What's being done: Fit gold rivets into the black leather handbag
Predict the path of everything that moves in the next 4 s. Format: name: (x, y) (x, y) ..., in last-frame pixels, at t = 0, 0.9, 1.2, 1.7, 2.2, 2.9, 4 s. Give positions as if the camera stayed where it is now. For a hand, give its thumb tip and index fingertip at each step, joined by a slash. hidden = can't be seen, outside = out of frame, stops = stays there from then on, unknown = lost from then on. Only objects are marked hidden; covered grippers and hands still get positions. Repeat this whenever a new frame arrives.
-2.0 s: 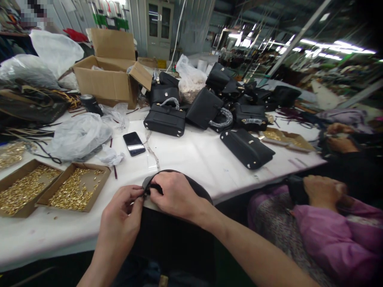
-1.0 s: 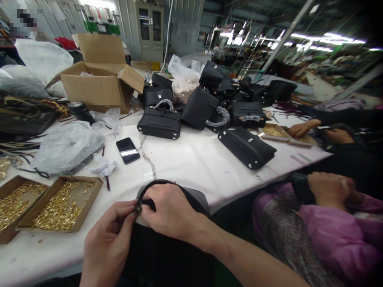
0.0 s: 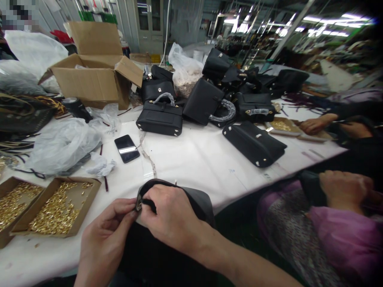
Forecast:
black leather handbag with gold clasp: (169, 241) (163, 242) (159, 247) (154, 257) (155, 261) (161, 265) (161, 260)
left hand: (138, 209)/(136, 207) (132, 211)/(138, 205) (128, 212)/(136, 210) (125, 211)/(130, 201) (122, 213)/(130, 205) (122, 206)/(128, 205) (128, 207)/(129, 207)
right hand: (146, 204)/(149, 208) (141, 207)/(142, 211) (140, 206)/(139, 209) (136, 205)/(131, 210) (134, 206)/(131, 210) (133, 208)/(131, 208) (134, 203)/(133, 205)

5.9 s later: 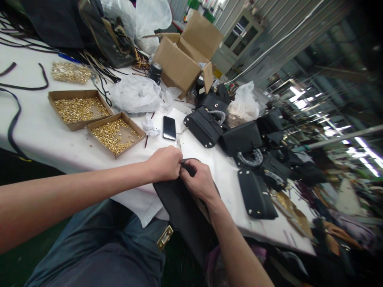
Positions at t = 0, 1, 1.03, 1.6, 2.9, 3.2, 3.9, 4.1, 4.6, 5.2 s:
black leather handbag with gold clasp: (187, 209) (187, 207) (187, 207) (186, 208) (180, 208) (180, 208) (183, 207) stops

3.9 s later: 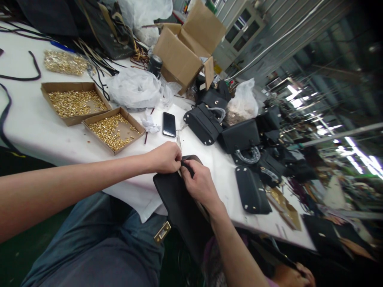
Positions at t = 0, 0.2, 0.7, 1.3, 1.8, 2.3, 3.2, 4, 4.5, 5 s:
black leather handbag with gold clasp: (184, 204) (184, 204) (185, 205) (184, 204) (185, 205) (190, 212) (193, 211) (188, 169) hidden hidden
left hand: (177, 164)/(176, 169) (177, 165)/(176, 169) (178, 164)/(176, 167) (177, 165)/(175, 169) (181, 165)/(178, 168) (179, 170)/(178, 173) (174, 173)/(171, 181) (170, 173)/(168, 170) unknown
right hand: (183, 166)/(179, 165) (183, 166)/(179, 165) (183, 165)/(178, 165) (184, 165)/(180, 168) (185, 166)/(181, 170) (184, 172)/(179, 170) (182, 174)/(177, 174) (133, 102)/(124, 99) (71, 115)/(71, 112) (57, 80)/(57, 83)

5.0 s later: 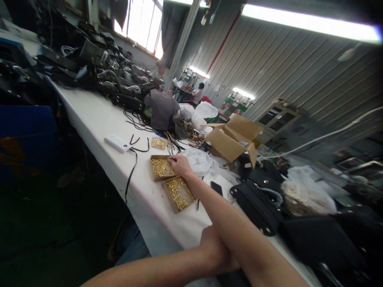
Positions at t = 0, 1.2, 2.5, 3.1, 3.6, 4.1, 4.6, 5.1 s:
left hand: (244, 259)/(243, 234) (237, 251)/(232, 257) (234, 248)/(229, 254) (235, 251)/(230, 257) (238, 253)/(234, 264) (241, 257)/(242, 266) (240, 262)/(239, 260) (243, 263)/(241, 263)
right hand: (168, 160)/(166, 161) (254, 265)/(249, 260) (239, 253)/(239, 254) (240, 253)/(240, 254) (239, 254)/(239, 248) (238, 255)/(239, 251) (240, 263)/(238, 261) (245, 265)/(240, 260)

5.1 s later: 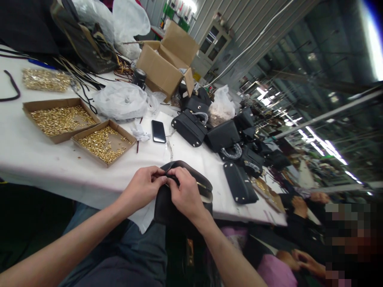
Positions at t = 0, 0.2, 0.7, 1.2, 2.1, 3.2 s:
black leather handbag with gold clasp: (181, 201) (183, 203) (190, 204) (191, 203) (196, 207) (194, 197)
left hand: (169, 178)/(169, 178) (172, 178)/(170, 175) (179, 189)/(175, 166) (181, 181)/(180, 173) (180, 183)/(178, 187) (171, 166)/(173, 162)
right hand: (171, 178)/(167, 177) (172, 178)/(169, 177) (174, 180)/(173, 178) (210, 189)/(202, 185) (211, 191)/(207, 194) (210, 200)/(217, 189)

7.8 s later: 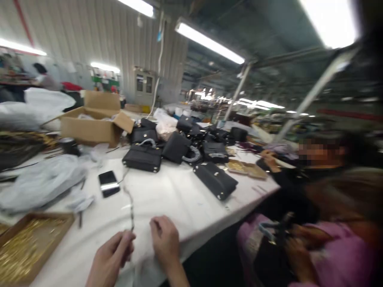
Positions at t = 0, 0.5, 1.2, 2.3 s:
left hand: (138, 233)/(133, 248) (132, 237)/(130, 270) (124, 246)/(117, 278) (116, 261)/outside
right hand: (153, 223)/(150, 225) (138, 246)/(127, 238) (120, 266)/(115, 246) (116, 268)/(110, 258)

